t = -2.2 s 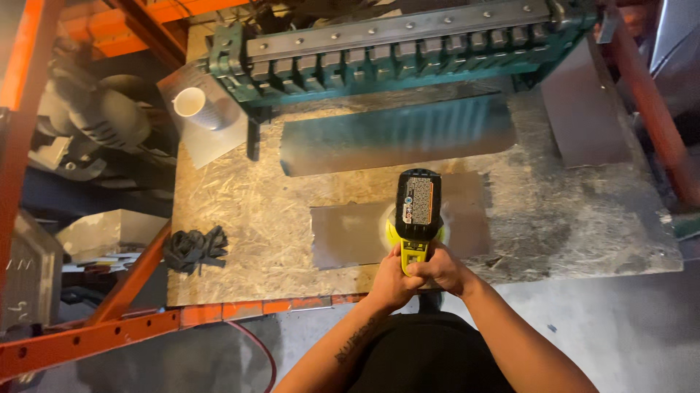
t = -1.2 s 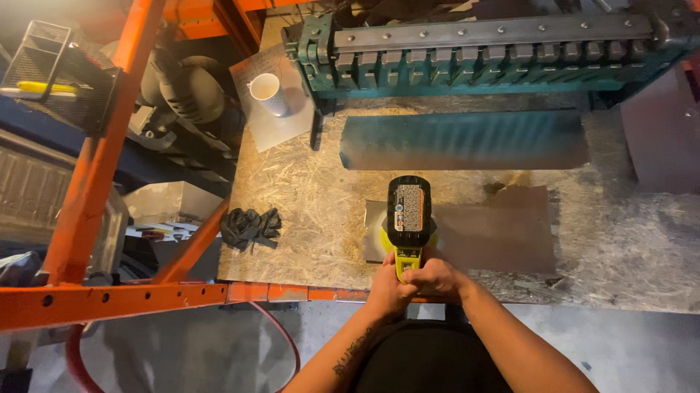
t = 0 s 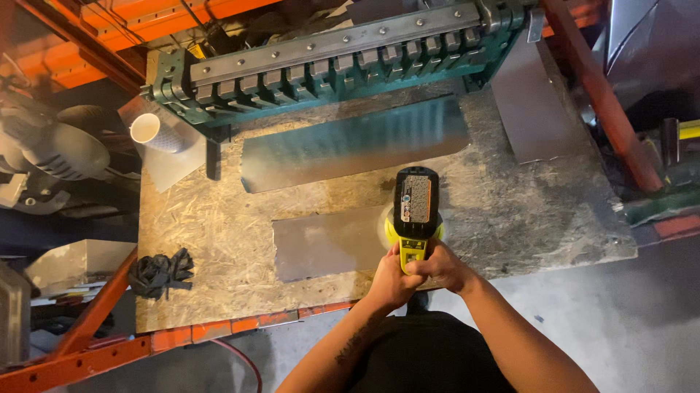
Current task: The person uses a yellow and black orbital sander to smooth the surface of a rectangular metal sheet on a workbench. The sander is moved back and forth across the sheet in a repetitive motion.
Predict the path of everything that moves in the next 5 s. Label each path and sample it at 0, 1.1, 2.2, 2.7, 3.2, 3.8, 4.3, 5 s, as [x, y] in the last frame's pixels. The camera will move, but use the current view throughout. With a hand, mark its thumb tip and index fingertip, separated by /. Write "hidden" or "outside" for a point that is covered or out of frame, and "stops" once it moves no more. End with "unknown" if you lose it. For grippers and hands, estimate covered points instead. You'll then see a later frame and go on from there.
yellow and black orbital sander: [416, 217] [363, 229] [286, 251] [350, 239] [411, 219] [412, 212] [370, 232] [280, 252]
left hand: [425, 273]/[418, 270] [378, 279]/[374, 277] [310, 296]/[305, 300] [373, 291]/[363, 291] [420, 274]/[415, 269] [422, 265]/[419, 263] [381, 281]/[377, 279] [315, 294]/[307, 293]
right hand: [398, 268]/[391, 247] [342, 285]/[338, 274] [268, 318]/[265, 308] [327, 296]/[325, 288] [392, 272]/[385, 252] [399, 266]/[390, 240] [354, 291]/[347, 272] [254, 316]/[260, 322]

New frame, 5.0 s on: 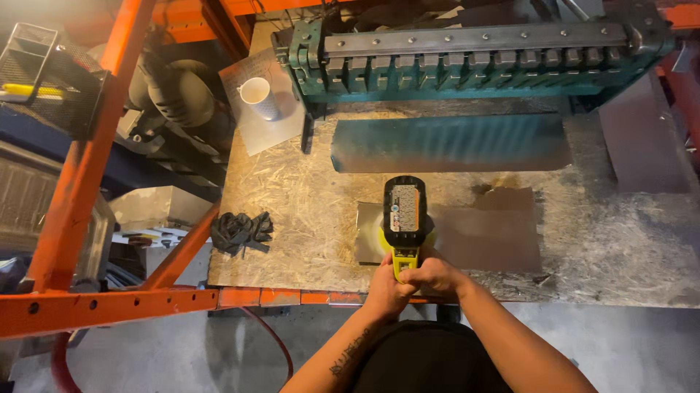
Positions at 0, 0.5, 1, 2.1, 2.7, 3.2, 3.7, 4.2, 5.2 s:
yellow and black orbital sander: [405, 226] [401, 230] [468, 231] [533, 211] [468, 225] [402, 227] [389, 229] [450, 232] [549, 214]
left hand: [419, 276]/[411, 273] [413, 279]/[401, 279] [479, 285]/[472, 281] [536, 263]/[528, 260] [473, 284]/[466, 275] [416, 281]/[409, 278] [402, 268]/[402, 272] [456, 290]/[448, 284] [554, 267]/[545, 264]
right hand: [391, 280]/[399, 286] [395, 288]/[394, 289] [450, 281]/[441, 258] [512, 257]/[501, 232] [449, 274]/[441, 253] [375, 274]/[379, 283] [374, 285]/[393, 293] [433, 284]/[445, 290] [528, 260]/[515, 236]

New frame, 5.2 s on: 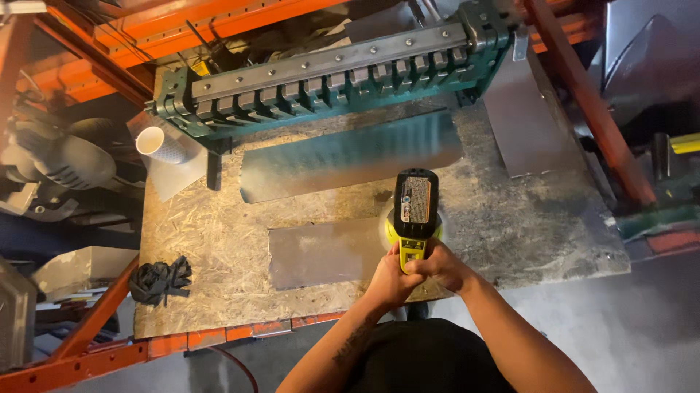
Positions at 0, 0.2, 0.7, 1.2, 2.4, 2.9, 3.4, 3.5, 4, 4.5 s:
yellow and black orbital sander: [415, 218] [415, 208] [390, 226] [333, 244] [289, 254] [356, 242] [402, 216] [407, 210] [397, 219] [341, 247]
left hand: [423, 269]/[419, 266] [423, 259]/[420, 257] [397, 277]/[395, 275] [350, 295]/[344, 290] [299, 297]/[300, 303] [365, 297]/[361, 294] [406, 272]/[401, 267] [411, 265]/[406, 259] [400, 275]/[396, 269] [347, 299]/[343, 297]
right hand: [397, 268]/[390, 244] [398, 257]/[392, 231] [367, 279]/[364, 253] [302, 300]/[301, 290] [268, 307]/[269, 298] [331, 292]/[327, 274] [383, 261]/[377, 239] [389, 255]/[383, 230] [377, 265]/[371, 236] [321, 296]/[319, 271]

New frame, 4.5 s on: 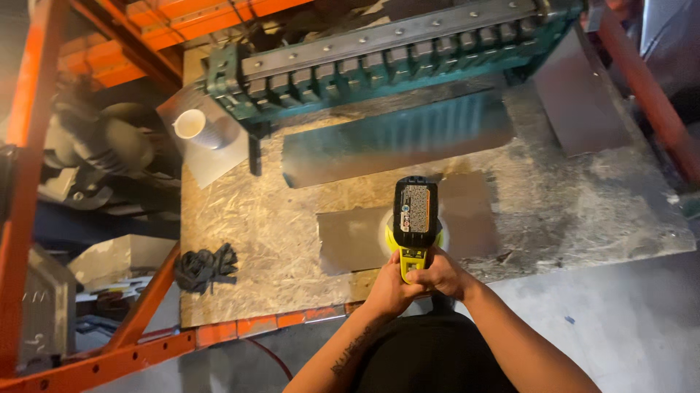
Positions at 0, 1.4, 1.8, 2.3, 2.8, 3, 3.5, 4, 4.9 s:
yellow and black orbital sander: [415, 226] [400, 233] [453, 222] [483, 195] [473, 207] [458, 217] [407, 230] [350, 238] [416, 227]
left hand: [425, 278]/[419, 277] [412, 288]/[409, 285] [462, 283]/[454, 276] [493, 251]/[483, 248] [483, 267]/[474, 261] [466, 277]/[459, 271] [422, 287]/[415, 282] [362, 276]/[363, 283] [426, 283]/[421, 281]
right hand: [398, 275]/[390, 251] [381, 286]/[382, 275] [436, 274]/[428, 259] [468, 244]/[456, 216] [456, 258]/[446, 226] [440, 270]/[431, 236] [392, 285]/[385, 251] [340, 294]/[333, 285] [401, 280]/[393, 251]

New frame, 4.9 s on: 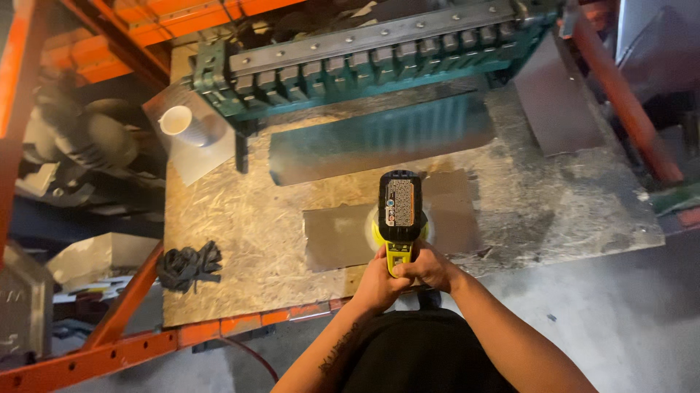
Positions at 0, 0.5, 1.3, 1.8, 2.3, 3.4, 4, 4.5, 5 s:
yellow and black orbital sander: [400, 221] [448, 205] [464, 185] [418, 208] [365, 221] [379, 219] [446, 203] [465, 183] [444, 206]
left hand: [410, 276]/[405, 274] [454, 259]/[448, 258] [474, 237]/[468, 237] [428, 262]/[424, 260] [378, 270]/[373, 272] [392, 272]/[388, 270] [455, 255]/[449, 252] [474, 239]/[467, 234] [455, 261]/[449, 252]
right hand: [385, 272]/[378, 244] [434, 254]/[424, 232] [450, 235]/[440, 209] [404, 259]/[393, 233] [350, 271]/[341, 252] [357, 269]/[357, 262] [431, 250]/[423, 227] [451, 230]/[440, 204] [428, 255]/[418, 228]

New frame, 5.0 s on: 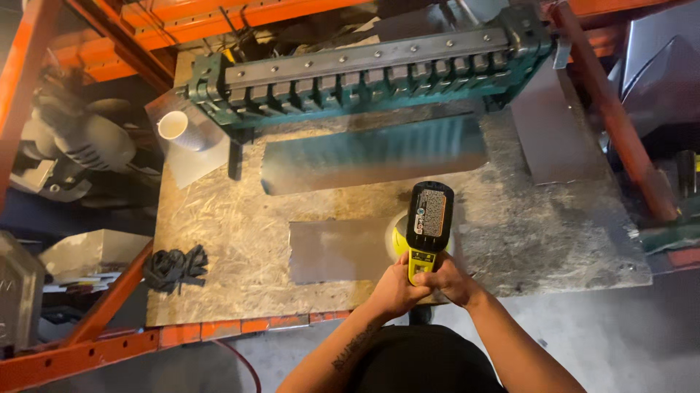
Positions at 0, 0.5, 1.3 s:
yellow and black orbital sander: [427, 230] [382, 241] [304, 250]
left hand: [433, 288]/[428, 277] [390, 300]/[386, 292] [327, 298]/[321, 297]
right hand: [406, 279]/[399, 251] [362, 291]/[356, 264] [258, 301]/[274, 310]

